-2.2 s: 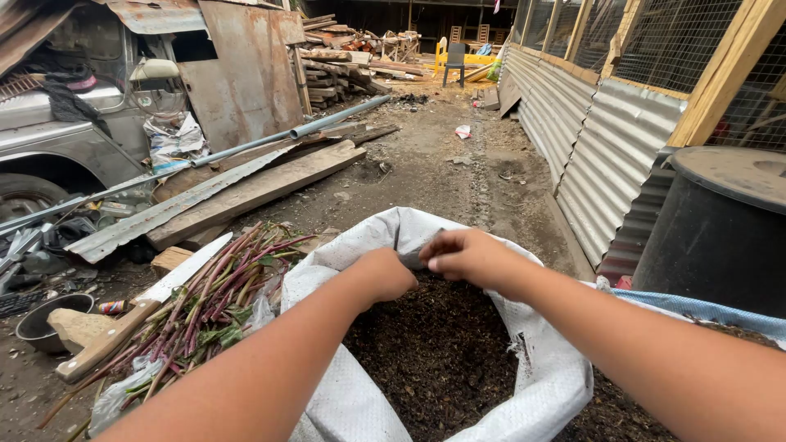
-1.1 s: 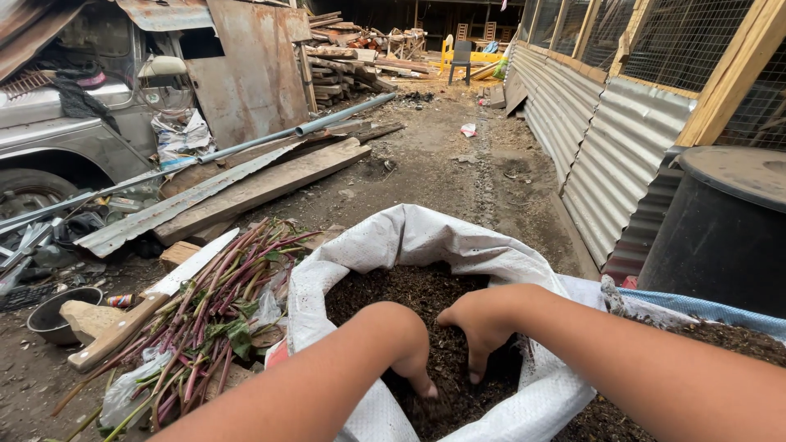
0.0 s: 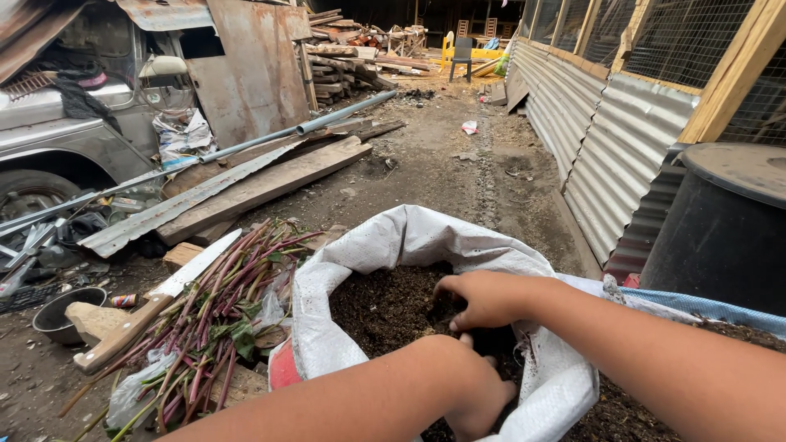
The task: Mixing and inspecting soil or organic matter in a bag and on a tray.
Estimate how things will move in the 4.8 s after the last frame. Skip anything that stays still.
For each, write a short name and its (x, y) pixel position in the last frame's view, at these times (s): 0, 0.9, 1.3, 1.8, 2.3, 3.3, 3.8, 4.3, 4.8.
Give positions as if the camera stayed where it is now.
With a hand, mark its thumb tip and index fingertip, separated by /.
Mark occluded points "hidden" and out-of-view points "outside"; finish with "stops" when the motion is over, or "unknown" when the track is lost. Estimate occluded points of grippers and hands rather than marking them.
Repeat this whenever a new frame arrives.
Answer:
left hand: (461, 438)/(496, 394) (393, 381)/(444, 353) (423, 323)/(397, 294) (431, 345)/(417, 281) (415, 431)/(433, 361) (337, 359)/(370, 351) (345, 325)/(366, 312) (312, 339)/(369, 313) (335, 346)/(372, 324)
right hand: (458, 335)/(438, 298) (439, 300)/(432, 273) (442, 302)/(435, 268) (438, 321)/(426, 283) (453, 376)/(453, 337) (498, 433)/(517, 411) (462, 419)/(458, 336) (403, 399)/(396, 355) (515, 284)/(531, 242)

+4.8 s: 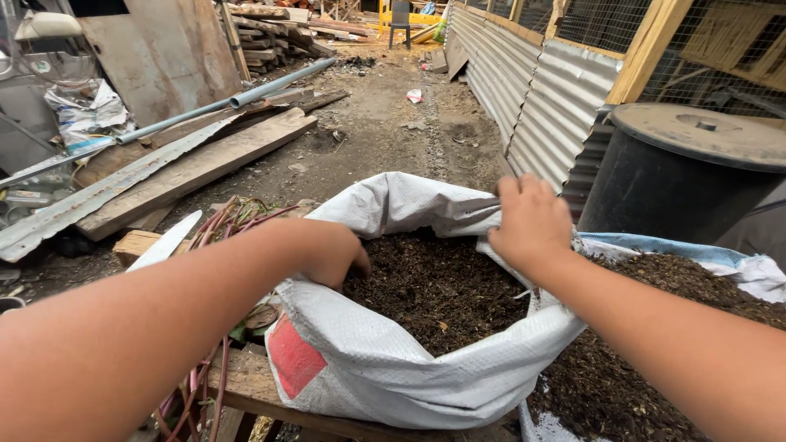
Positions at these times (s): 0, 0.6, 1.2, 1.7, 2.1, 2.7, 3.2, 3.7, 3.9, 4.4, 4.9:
white woven sack of soil: (424, 307) (418, 305) (398, 279) (402, 268) (401, 259) (395, 283) (405, 298) (405, 263) (405, 259) (394, 247) (414, 308)
left hand: (339, 302)/(368, 281) (364, 287)/(298, 204) (247, 318)/(255, 301) (236, 236)/(256, 234) (243, 188)/(216, 187) (258, 216)/(248, 204) outside/(404, 360) (402, 200)/(425, 197) (397, 198)/(422, 194) (384, 174)/(419, 167) (422, 358)/(448, 351)
right hand: (494, 231)/(507, 192) (486, 202)/(500, 202) (454, 158)/(457, 149) (478, 153)/(484, 138) (509, 179)/(516, 161) (503, 210)/(503, 191) (501, 212)/(495, 198) (492, 196)/(483, 175) (475, 180)/(477, 162) (427, 151)/(415, 147) (434, 184)/(427, 183)

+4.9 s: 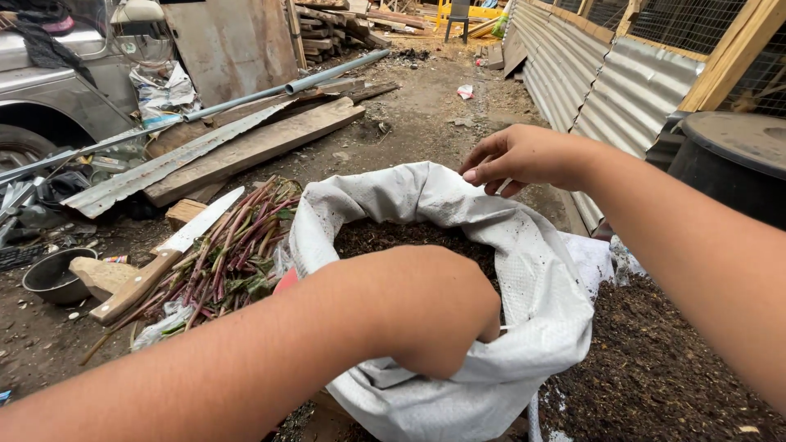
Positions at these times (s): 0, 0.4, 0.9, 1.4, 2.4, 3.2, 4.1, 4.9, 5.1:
white woven sack of soil: (432, 301) (425, 311) (422, 300) (416, 298) (422, 291) stops
left hand: (434, 351)/(463, 348) (443, 258)/(413, 241) (378, 356)/(358, 305) (460, 311)/(464, 250) (496, 186)/(467, 189) (743, 305)/(705, 289) (707, 353)/(647, 318) (724, 347)/(672, 329) (749, 349)/(705, 341)
right hand: (470, 179)/(463, 178) (514, 236)/(501, 203) (564, 220)/(535, 195) (545, 218)/(519, 189) (570, 189)/(572, 211) (704, 298)/(702, 290) outside/(746, 369) outside outside

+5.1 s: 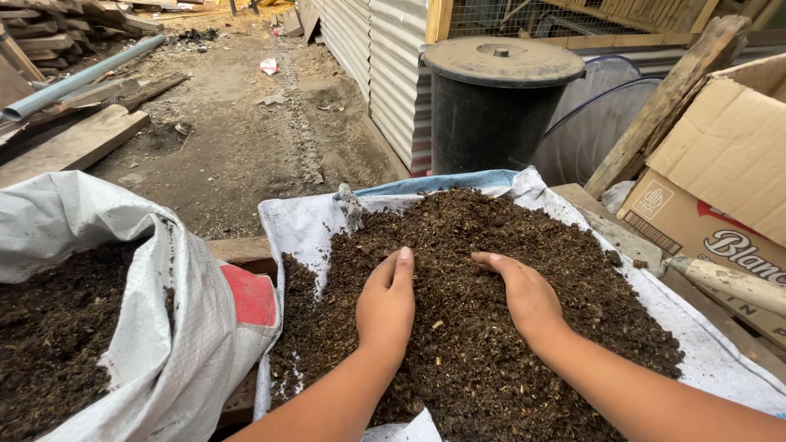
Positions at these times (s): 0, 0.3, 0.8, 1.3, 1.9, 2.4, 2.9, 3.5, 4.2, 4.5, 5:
handful of dark soil: (454, 290) (454, 290) (467, 272) (471, 254) (431, 215) (357, 168) (178, 141) outside outside outside outside
left hand: (407, 252)/(400, 254) (403, 241)/(404, 248) (424, 234)/(439, 235) (422, 221)/(447, 210) (392, 188)/(414, 175) (327, 145)/(351, 127) (185, 110)/(210, 95) outside/(4, 150) (24, 205)/(43, 213) (4, 208)/(28, 212) (55, 227)/(63, 216)
right hand: (499, 258)/(476, 256) (505, 246)/(477, 250) (492, 231)/(475, 244) (493, 213)/(476, 219) (462, 176)/(443, 179) (401, 122)/(383, 128) (267, 85)/(249, 88) (38, 131)/(34, 146) (32, 213)/(64, 189) (32, 216)/(46, 221) (72, 242)/(76, 237)

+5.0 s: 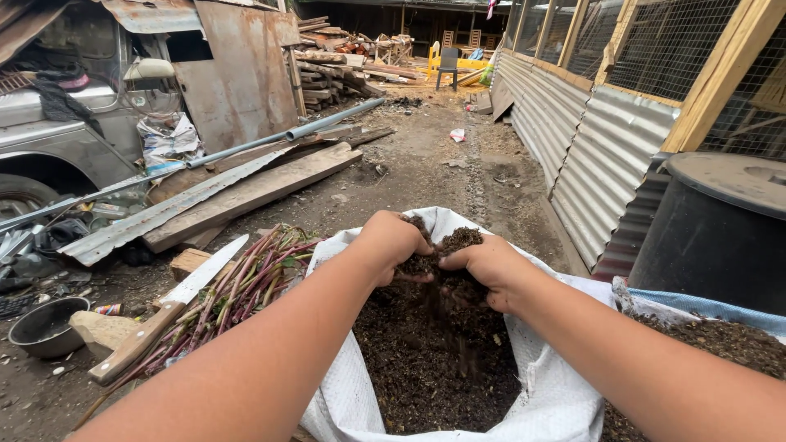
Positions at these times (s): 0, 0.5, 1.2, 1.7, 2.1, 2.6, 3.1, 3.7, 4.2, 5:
handful of dark soil: (442, 255) (451, 275) hidden hidden hidden hidden hidden hidden hidden hidden
left hand: (432, 244)/(433, 238) (423, 229)/(417, 240) (428, 350)/(406, 315) outside/(449, 433) (431, 369)/(444, 343) (451, 328)/(472, 294) (396, 366)/(425, 306) (325, 347)/(356, 331) (385, 389)/(410, 336) (390, 403)/(372, 358)
right hand: (441, 260)/(437, 256) (434, 254)/(434, 270) (446, 291)/(414, 268) (442, 330)/(425, 327) (459, 334)/(451, 315) (417, 427)/(385, 376) (476, 385)/(434, 335) (531, 394)/(489, 355) (475, 382)/(433, 327) (506, 381)/(489, 379)

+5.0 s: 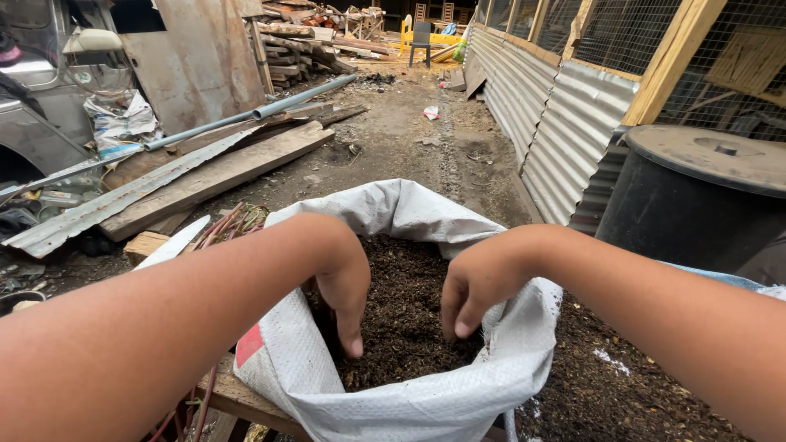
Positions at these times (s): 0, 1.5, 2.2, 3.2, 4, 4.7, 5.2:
left hand: (352, 362)/(338, 325) (410, 247)/(417, 237) (558, 245)/(546, 230) (682, 372)/(633, 346) (707, 402)/(641, 365) (667, 405)/(590, 372) (666, 381)/(604, 375)
right hand: (460, 336)/(447, 336) (459, 231)/(460, 226) (565, 248)/(572, 245) (670, 336)/(654, 333) (782, 410)/(769, 401) outside outside

